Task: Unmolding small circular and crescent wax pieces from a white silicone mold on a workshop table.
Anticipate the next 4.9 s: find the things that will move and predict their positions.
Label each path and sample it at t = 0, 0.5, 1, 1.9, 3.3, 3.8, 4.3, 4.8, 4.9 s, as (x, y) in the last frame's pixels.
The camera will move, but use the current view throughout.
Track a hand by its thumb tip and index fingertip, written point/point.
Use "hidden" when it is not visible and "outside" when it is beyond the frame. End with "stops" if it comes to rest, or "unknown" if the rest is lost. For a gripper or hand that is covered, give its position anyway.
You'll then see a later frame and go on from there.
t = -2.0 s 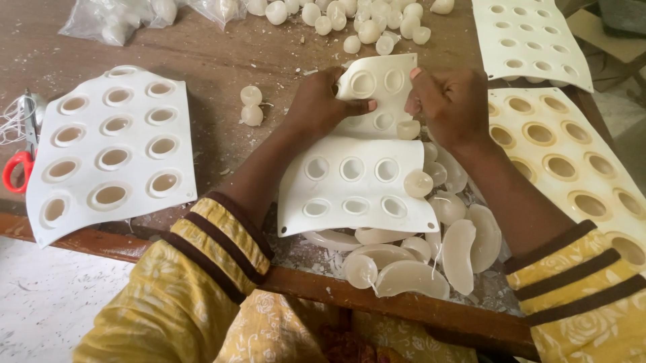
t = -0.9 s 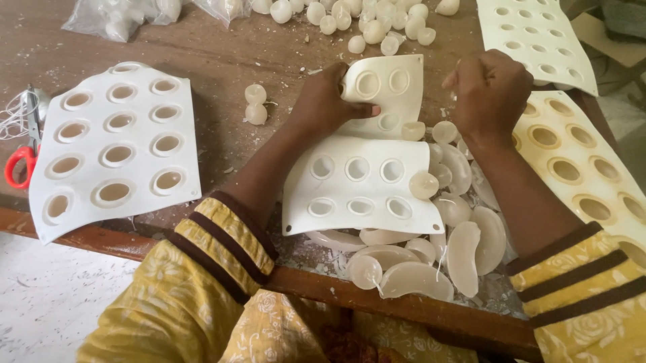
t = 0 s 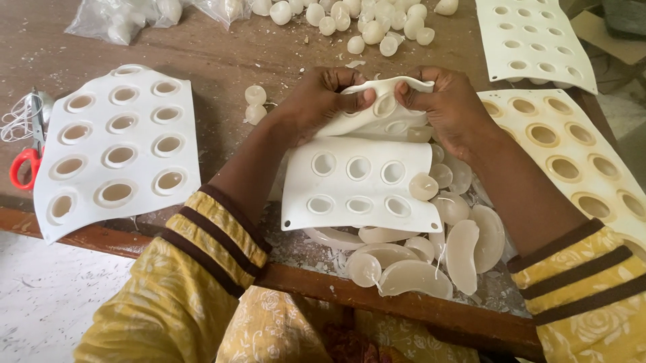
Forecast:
left hand: (373, 97)/(372, 97) (375, 83)/(379, 87) (384, 87)/(387, 103) (374, 84)/(374, 90) (394, 96)/(374, 49) (370, 83)/(360, 88) (369, 68)/(359, 85) (354, 78)/(358, 78) (356, 76)/(360, 74)
right hand: (394, 89)/(394, 89) (403, 105)/(396, 99) (389, 89)/(386, 95) (372, 104)/(396, 90) (374, 124)/(388, 81) (375, 98)/(400, 102) (384, 94)/(384, 87) (389, 89)/(384, 78) (389, 91)/(385, 78)

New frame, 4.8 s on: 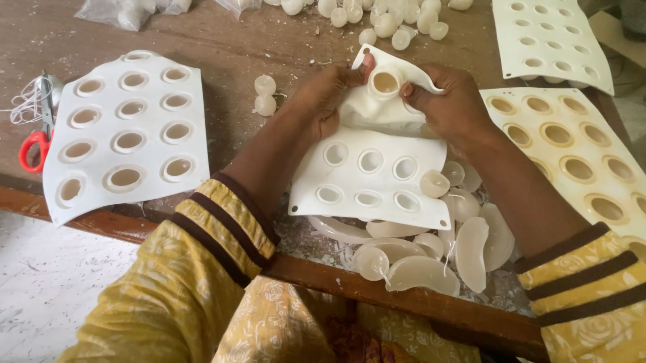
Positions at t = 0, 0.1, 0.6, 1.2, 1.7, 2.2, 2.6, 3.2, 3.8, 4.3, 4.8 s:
left hand: (365, 75)/(369, 76) (367, 73)/(371, 72) (371, 69)/(375, 66) (374, 75)/(380, 70) (377, 77)/(382, 75) (385, 82)/(381, 80) (388, 113)/(378, 81) (390, 101)/(374, 71) (414, 123)/(385, 92) (419, 115)/(402, 94) (415, 128)/(398, 108)
right hand: (400, 87)/(395, 76) (400, 89)/(396, 76) (402, 87)/(396, 74) (399, 92)/(392, 83) (395, 95)/(394, 82) (397, 95)/(403, 68) (398, 88)/(406, 75) (387, 73)/(403, 51) (404, 65)/(407, 75) (403, 69)/(410, 80) (414, 69)/(414, 74)

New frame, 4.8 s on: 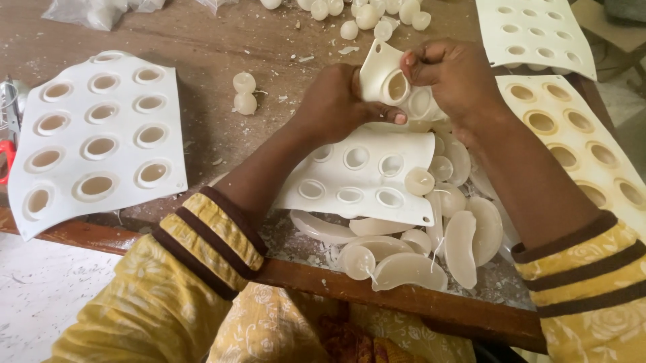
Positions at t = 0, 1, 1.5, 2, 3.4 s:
left hand: (401, 122)/(384, 103) (361, 86)/(352, 65) (363, 83)/(351, 35) (361, 51)/(359, 63) (400, 86)/(381, 35)
right hand: (399, 62)/(400, 67) (349, 103)/(354, 48) (429, 84)/(425, 97) (402, 73)/(415, 70) (373, 115)/(391, 73)

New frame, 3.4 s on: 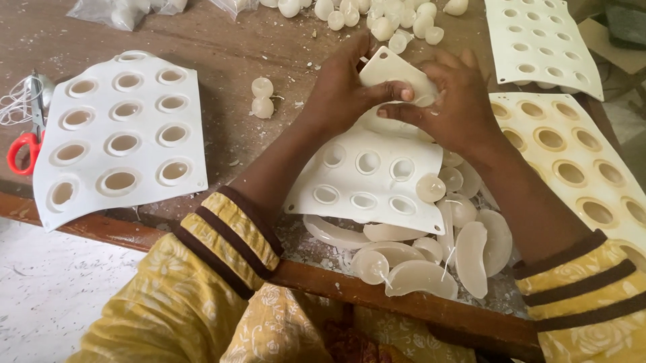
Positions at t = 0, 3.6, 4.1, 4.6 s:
white silicone mold with small round cavities: (373, 143) (394, 80) (423, 91) (315, 7)
left hand: (411, 92)/(394, 41) (337, 7)/(303, 27) (343, 42)/(320, 31) outside

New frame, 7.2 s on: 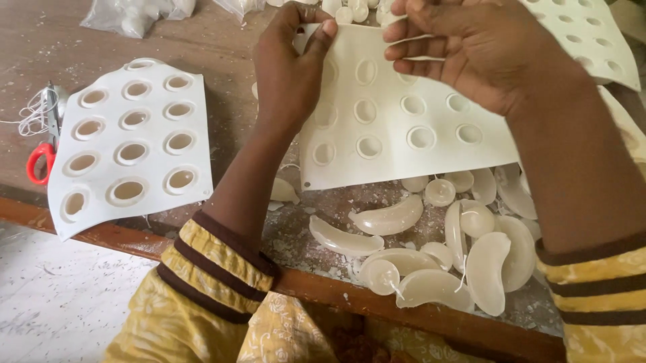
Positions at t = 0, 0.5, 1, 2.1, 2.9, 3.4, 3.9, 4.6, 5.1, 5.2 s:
white silicone mold with small round cavities: (412, 105) (390, 85) (378, 91) (375, 98) (367, 94) (375, 105) (379, 105) (407, 85) (426, 30) (422, 20)
left hand: (335, 24)/(326, 29) (307, 0)/(307, 2) (298, 2)/(297, 8) (294, 2)/(296, 2) (311, 7)/outside (299, 7)/(293, 4) (306, 9)/(301, 5) (424, 127)/(381, 10) (389, 129)/(368, 42) (394, 108)/(356, 19)
right hand: (410, 11)/(398, 15) (359, 154)/(364, 169) (375, 115)/(366, 132) (369, 94)/(369, 111) (347, 141)/(335, 156) (404, 75)/(402, 83) (441, 66)/(460, 49) (418, 59)/(421, 32) (482, 29)/(488, 3) (490, 21)/outside

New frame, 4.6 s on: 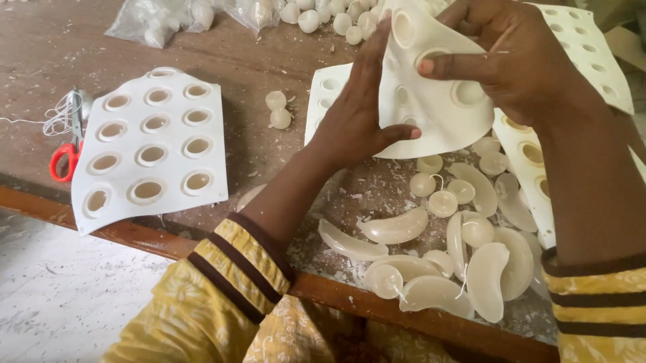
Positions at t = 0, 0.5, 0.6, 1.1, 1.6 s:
white silicone mold with small round cavities: (409, 96) (428, 45) (424, 36) (402, 27) (384, 51)
left hand: (424, 136)/(386, 25) (389, 137)/(372, 54) (395, 117)/(362, 32) (360, 79)/(328, 4) (350, 101)/(337, 75)
right hand: (420, 72)/(424, 47) (480, 46)/(487, 23) (487, 39)/(496, 17) outside (401, 143)/(396, 132)

